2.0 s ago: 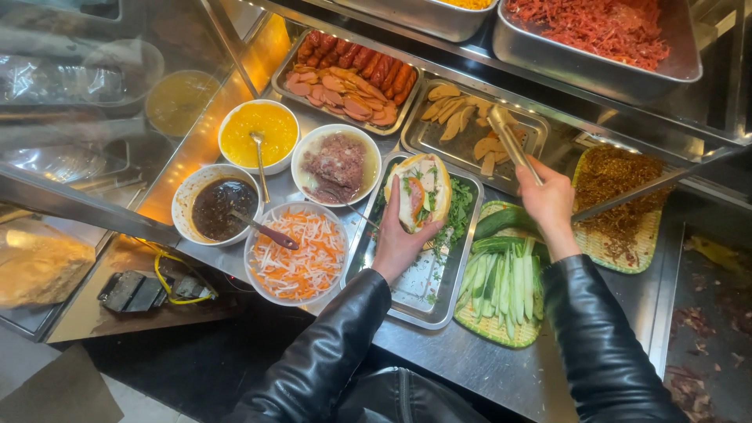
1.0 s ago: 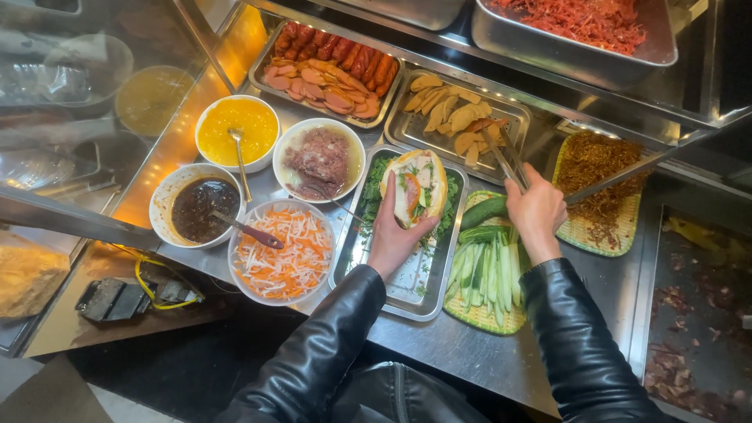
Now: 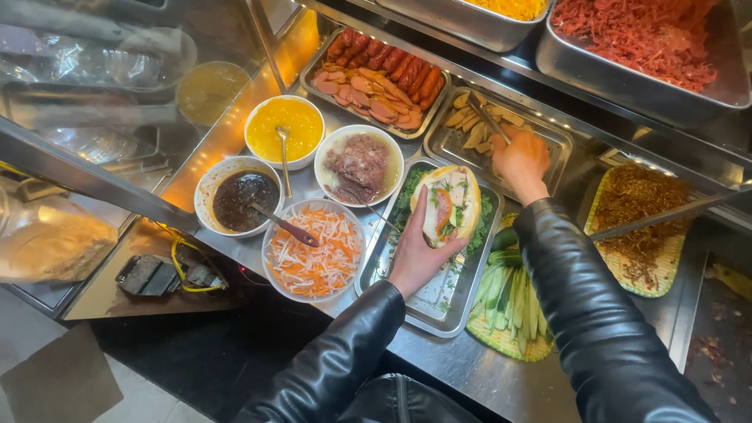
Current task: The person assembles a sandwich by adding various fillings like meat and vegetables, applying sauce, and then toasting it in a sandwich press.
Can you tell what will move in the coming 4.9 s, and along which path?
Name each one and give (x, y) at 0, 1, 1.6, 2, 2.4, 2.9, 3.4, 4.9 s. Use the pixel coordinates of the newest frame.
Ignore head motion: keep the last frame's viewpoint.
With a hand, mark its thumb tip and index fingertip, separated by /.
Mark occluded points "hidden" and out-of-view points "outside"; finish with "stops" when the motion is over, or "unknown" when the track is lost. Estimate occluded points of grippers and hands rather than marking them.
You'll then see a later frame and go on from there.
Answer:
filled baguette sandwich: (447, 206) (444, 204) (443, 202) (441, 200) (444, 191) (350, 151) (299, 134) (301, 123)
metal tongs: (489, 120) (513, 183) (510, 191) (526, 208) (511, 254) (462, 151) (425, 116) (432, 124)
tan pork loaf slice: hidden hidden (484, 163) (477, 161) (448, 212) (357, 170) (301, 152) (306, 140)
left hand: (469, 243)/(424, 186) (469, 238)/(421, 183) (468, 236)/(418, 183) (467, 239)/(414, 180) (474, 232)/(413, 170) (387, 191)/(316, 129) (327, 169)/(273, 112) (321, 158)/(273, 104)
right hand: (493, 142)/(500, 132) (515, 211)/(529, 193) (512, 213)/(519, 199) (534, 234)/(543, 215) (529, 293)/(537, 262) (468, 185)/(478, 161) (433, 141)/(437, 123) (434, 143)/(445, 131)

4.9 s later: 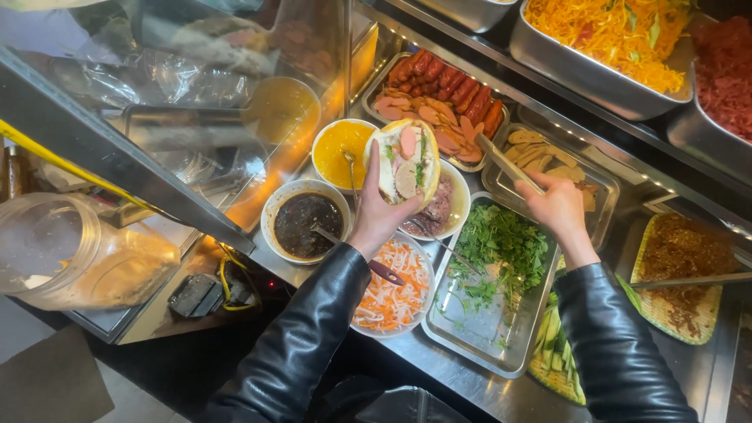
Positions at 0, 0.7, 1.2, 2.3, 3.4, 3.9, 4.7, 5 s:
filled baguette sandwich: (403, 162) (412, 169) (395, 170) (395, 181) (290, 356) (290, 352) (302, 343) (304, 340)
metal tongs: (509, 166) (477, 200) (495, 157) (474, 234) (423, 338) (406, 348) (423, 353) (412, 354)
tan pork loaf slice: (405, 179) (414, 194) (400, 190) hidden hidden hidden hidden hidden
pink sausage slice: (408, 141) (420, 146) (401, 147) (402, 157) (289, 329) (292, 325) (303, 318) (305, 315)
pink sausage slice: (468, 129) (411, 170) (392, 170) (392, 182) (284, 358) (285, 352) (296, 342) (298, 339)
pink sausage slice: hidden hidden hidden (409, 200) (307, 366) (304, 365) (316, 355) (318, 352)
left hand: (422, 200)/(372, 139) (431, 210)/(381, 145) (417, 208)/(363, 146) (421, 220)/(359, 156) (275, 389)/(243, 339) (273, 381)/(254, 326) (288, 368)/(269, 314) (289, 364)/(271, 312)
right hand: (512, 185)/(520, 172) (510, 225)/(506, 205) (499, 184)/(508, 168) (498, 278)/(499, 240) (448, 373)/(444, 344) (422, 384)/(427, 351) (432, 400)/(444, 367) (421, 392)/(430, 360)

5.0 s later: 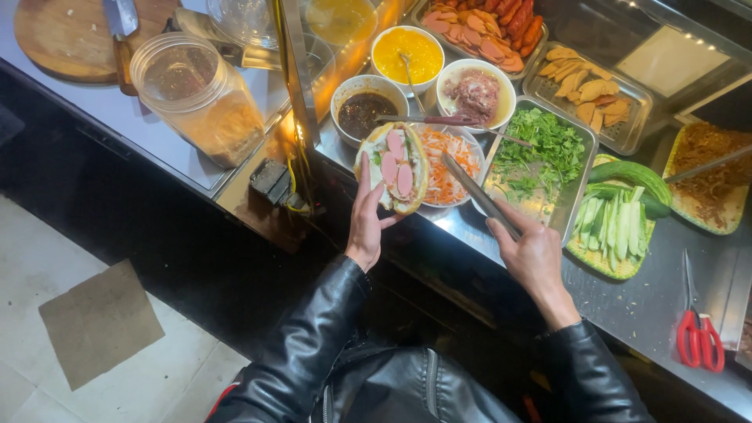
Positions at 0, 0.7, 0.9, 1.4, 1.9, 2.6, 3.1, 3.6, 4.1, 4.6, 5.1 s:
filled baguette sandwich: (392, 168) (419, 159) (413, 156) (417, 155) (433, 155) (450, 155) (391, 171) (340, 162) (341, 148) (352, 122) (359, 108)
metal tongs: (479, 194) (459, 179) (461, 188) (472, 188) (478, 179) (535, 176) (529, 203) stops
sauce ladle with brown handle: (423, 119) (423, 119) (423, 119) (423, 119) (423, 119) (423, 119) (423, 119) (410, 110) (421, 94) (444, 87) (438, 108)
pink sausage slice: (388, 167) (415, 163) (408, 159) (413, 163) (427, 161) (445, 164) (386, 178) (335, 169) (337, 154) (350, 123) hidden
pink sausage slice: (404, 179) (431, 174) (425, 171) (430, 174) (444, 173) (464, 170) (406, 183) (354, 175) (355, 160) (367, 130) hidden
bunch of shredded carrot and radish: (444, 153) (418, 132) (415, 134) (421, 145) (434, 144) (454, 146) (394, 160) (344, 150) (344, 137) (359, 112) (364, 110)
left hand: (383, 182)/(362, 149) (402, 175)/(389, 145) (393, 168)/(381, 141) (396, 161)/(382, 137) (410, 166)/(398, 138) (426, 176)/(409, 146) (365, 200)/(347, 172) (305, 186)/(301, 158) (305, 164)/(307, 140) (319, 129)/(321, 113) (313, 108)/(323, 91)
right hand: (488, 223)/(495, 198) (467, 211)/(476, 183) (471, 224)/(481, 194) (488, 228)/(499, 194) (491, 217)/(503, 186) (543, 217)/(557, 187) (542, 230)/(559, 213) (443, 102)/(442, 103) (474, 96)/(468, 92) (511, 92)/(503, 88) (507, 116)/(499, 110)

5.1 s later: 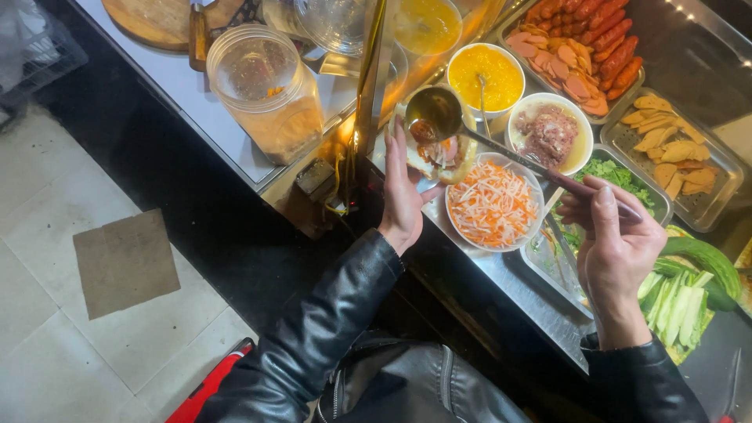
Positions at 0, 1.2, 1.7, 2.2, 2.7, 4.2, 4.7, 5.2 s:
filled baguette sandwich: (432, 143) (407, 154) (615, 233) outside outside outside hidden hidden
sauce ladle with brown handle: (517, 159) (471, 156) (469, 168) (469, 168) hidden hidden hidden hidden
bunch of shredded carrot and radish: (437, 147) (411, 148) (621, 225) outside hidden hidden hidden hidden
left hand: (387, 139)/(396, 114) (365, 162)/(372, 132) (565, 240)/(590, 204) outside outside outside outside outside
right hand: (598, 191)/(588, 179) (491, 194)/(497, 179) (629, 274)/(646, 252) outside outside outside outside outside

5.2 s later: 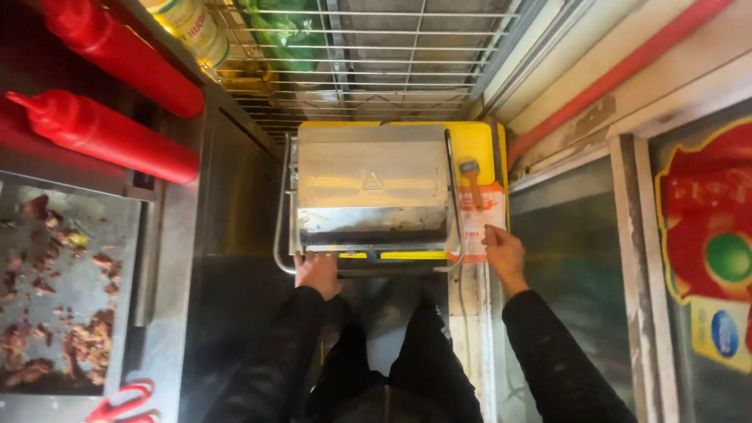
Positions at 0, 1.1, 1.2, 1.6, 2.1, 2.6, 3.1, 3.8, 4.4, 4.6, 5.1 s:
sandwich press lid with handle: (371, 184) (373, 179) (373, 179) (373, 179) (373, 179) (373, 179) (373, 179) (373, 179) (374, 179) (372, 180) (402, 144)
basting brush with wooden handle: (472, 182) (484, 158) (493, 152) (480, 151) (478, 143) (477, 154) (483, 146) (480, 141) (504, 150) (527, 163) (362, 208)
left hand: (333, 283)/(335, 258) (361, 292)/(351, 258) (362, 291)/(352, 258) (363, 289)/(353, 257) (361, 283)/(354, 258) (354, 273)/(355, 255) (359, 284)/(354, 258) (360, 288)/(354, 261) (345, 288)/(338, 266) (336, 279)/(323, 275) (311, 139)/(300, 141)
right hand: (489, 229)/(488, 226) (489, 153)/(486, 159) (495, 151)/(494, 153) (480, 143)/(484, 155) (483, 137)/(484, 145) (479, 145)/(481, 153) (478, 147)/(478, 145) (479, 141)/(479, 143) (518, 136)/(521, 145) (566, 160)/(552, 164) (374, 205)/(378, 208)

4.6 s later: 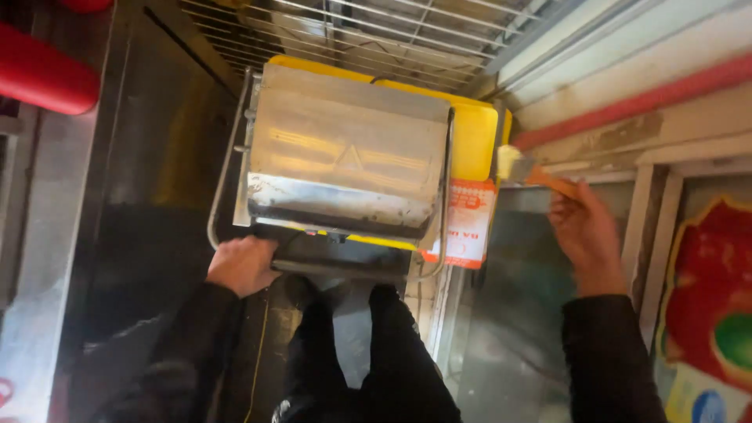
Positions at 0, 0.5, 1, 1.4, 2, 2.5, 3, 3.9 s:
sandwich press lid with handle: (349, 156) (396, 127) (397, 101) (397, 105) (398, 109) (393, 109) (389, 114) (360, 116)
basting brush with wooden handle: (536, 175) (327, 194) (305, 185) (286, 178) (258, 166) (268, 148) (284, 125) hidden
left hand: (284, 270)/(268, 261) (265, 101)/(250, 98) (259, 61)/(277, 52) (254, 66)/(267, 60) (245, 68)/(266, 64) (243, 74)/(254, 68) (234, 83)/(255, 62) (240, 87)/(238, 83)
right hand: (581, 182)/(563, 183) (345, 196)/(349, 198) (288, 160)/(296, 169) (270, 136)/(267, 132) (273, 182)/(244, 157) (268, 158)/(282, 169) (284, 131)/(280, 120) (486, 155)/(491, 151)

